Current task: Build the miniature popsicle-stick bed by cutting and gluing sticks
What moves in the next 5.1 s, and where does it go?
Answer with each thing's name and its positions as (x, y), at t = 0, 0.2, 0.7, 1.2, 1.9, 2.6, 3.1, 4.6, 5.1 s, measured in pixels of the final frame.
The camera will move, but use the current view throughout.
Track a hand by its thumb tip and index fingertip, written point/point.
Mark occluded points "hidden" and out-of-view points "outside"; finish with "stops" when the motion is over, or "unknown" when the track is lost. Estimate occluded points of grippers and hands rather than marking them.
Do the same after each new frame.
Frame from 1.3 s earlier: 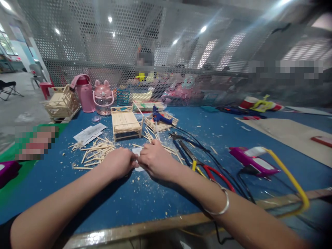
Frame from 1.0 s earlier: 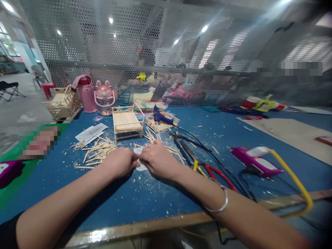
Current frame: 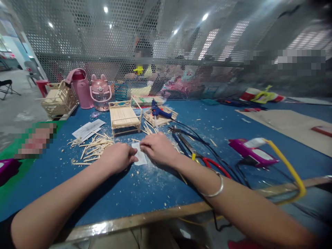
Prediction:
small white paper strip: (139, 154) (132, 148) (128, 143) (124, 144) stops
left hand: (136, 158)/(136, 155) (130, 143)/(133, 147) (131, 142)/(134, 149) (91, 117)/(90, 118) (86, 113)/(89, 117) (72, 110)/(75, 115) (53, 106)/(57, 113) (68, 103)/(75, 114) (71, 102)/(77, 115)
right hand: (141, 148)/(141, 151) (141, 140)/(138, 145) (138, 145)/(132, 148) (129, 154)/(120, 155) (118, 153)/(116, 153) (116, 149)/(114, 151) (105, 148)/(104, 153) (113, 167)/(109, 171) (110, 168)/(103, 170)

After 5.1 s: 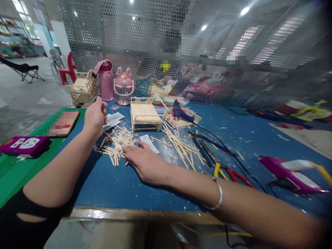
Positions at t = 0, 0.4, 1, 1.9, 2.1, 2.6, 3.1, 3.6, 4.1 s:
left hand: (101, 92)/(105, 106) (102, 94)/(107, 106) (102, 97)/(108, 107) (93, 94)/(98, 103) (95, 94)/(100, 104) (136, 123)/(130, 132) (154, 158)/(152, 160) (155, 159)/(155, 160) (160, 146)/(157, 155)
right hand: (131, 162)/(124, 162) (136, 151)/(135, 154) (133, 145)/(125, 145) (127, 148)/(118, 147) (143, 145)/(142, 147) (166, 143)/(163, 143) (180, 141)/(173, 141) (167, 140)/(168, 141) (157, 142)/(154, 144)

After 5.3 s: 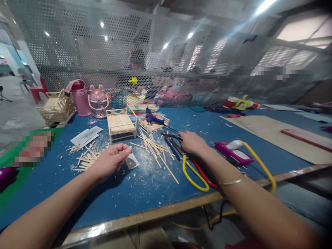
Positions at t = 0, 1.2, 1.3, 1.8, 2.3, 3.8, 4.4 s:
short wooden stick piece: (130, 147) (117, 114) (117, 117) (115, 123) (113, 130) (115, 126) hidden
left hand: (132, 148)/(130, 154) (116, 120)/(118, 120) (116, 119)/(118, 119) (119, 119)/(123, 118) (114, 128)/(113, 126) (112, 123)/(113, 127) (122, 148)/(124, 139)
right hand: (181, 140)/(177, 138) (137, 152)/(132, 156) (137, 155)/(132, 159) (136, 162)/(133, 168) (140, 152)/(136, 152) (141, 154)/(136, 158) (140, 150)/(137, 149)

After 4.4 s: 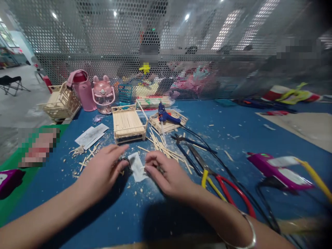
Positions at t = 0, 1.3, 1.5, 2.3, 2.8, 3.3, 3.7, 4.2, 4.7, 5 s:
blue-handled cutting pliers: (185, 144) (185, 144) (183, 144) (139, 127) (133, 124) (141, 137) (158, 143) (142, 163) stops
short wooden stick piece: hidden hidden (137, 172) (137, 154) (132, 154) (145, 176) (128, 157) (127, 160) (128, 162) (128, 163)
left hand: (126, 161)/(129, 148) (135, 173)/(136, 179) (137, 172)/(137, 179) (141, 156)/(138, 161) (134, 158)/(134, 165) (148, 179)/(147, 185) (128, 157)/(132, 167) (130, 162)/(135, 168) (131, 164)/(138, 169) (132, 165)/(138, 171)
right hand: (148, 166)/(145, 163) (186, 157)/(193, 163) (187, 150)/(189, 155) (159, 144)/(159, 148) (160, 150)/(143, 138) (159, 196)/(123, 151) (164, 174)/(148, 136) (156, 183)/(138, 149) stops

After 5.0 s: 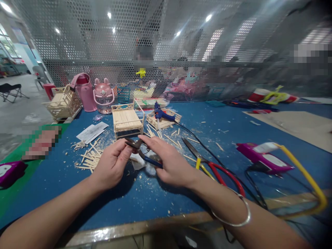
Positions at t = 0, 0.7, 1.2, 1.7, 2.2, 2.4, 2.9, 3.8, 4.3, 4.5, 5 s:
blue-handled cutting pliers: (143, 151) (142, 150) (141, 151) (144, 150) (143, 149) (143, 144) (153, 137) (178, 144) stops
scissors with red and yellow handles: (201, 159) (201, 159) (201, 159) (201, 159) (201, 159) (201, 159) (201, 159) (201, 161) (217, 173) (222, 184) (188, 157)
short wooden stick piece: (129, 145) hidden hidden hidden hidden (132, 144) (135, 145) (142, 159) (134, 147) (134, 146) (130, 144)
left hand: (133, 146)/(138, 153) (132, 146)/(132, 156) (131, 146)/(136, 152) (131, 150)/(134, 157) (133, 150)/(133, 159) (132, 146)/(135, 157) (136, 147)/(138, 152) (144, 159)/(145, 169) (137, 149)/(138, 155) (136, 148)/(137, 154) (133, 145)/(137, 152)
right hand: (156, 165)/(137, 136) (150, 165)/(133, 142) (155, 166)/(136, 133) (151, 157)/(139, 137) (151, 163)/(138, 152) (149, 166)/(136, 158) (150, 149)/(154, 139) (200, 162)/(203, 160) (242, 196)/(223, 173) (245, 200)/(224, 180) (182, 167)/(174, 155)

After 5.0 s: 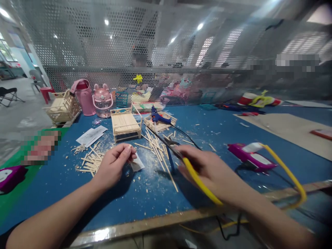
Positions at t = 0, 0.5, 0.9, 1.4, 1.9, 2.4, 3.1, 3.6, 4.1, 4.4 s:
scissors with red and yellow handles: (181, 156) (147, 153) (149, 155) (151, 156) (150, 152) (157, 143) (155, 144) (149, 152) (149, 153) (147, 154)
short wooden stick piece: (129, 147) hidden hidden hidden (136, 150) (142, 158) (131, 146) (131, 148) (130, 151) (130, 153)
left hand: (133, 147)/(136, 154) (132, 150)/(137, 155) (131, 152)/(137, 155) (132, 155)/(138, 158) (135, 152)/(138, 158) (140, 159)/(142, 161) (135, 149)/(137, 157) (134, 151)/(142, 154) (135, 152)/(142, 158) (135, 152)/(140, 161)
right hand: (177, 167)/(170, 156) (136, 176)/(136, 153) (137, 180)/(136, 150) (138, 180)/(137, 153) (138, 162)/(140, 159) (141, 156)/(143, 146) (141, 164)/(141, 144) (137, 180)/(136, 147) (143, 180)/(136, 157) (140, 183)/(134, 157)

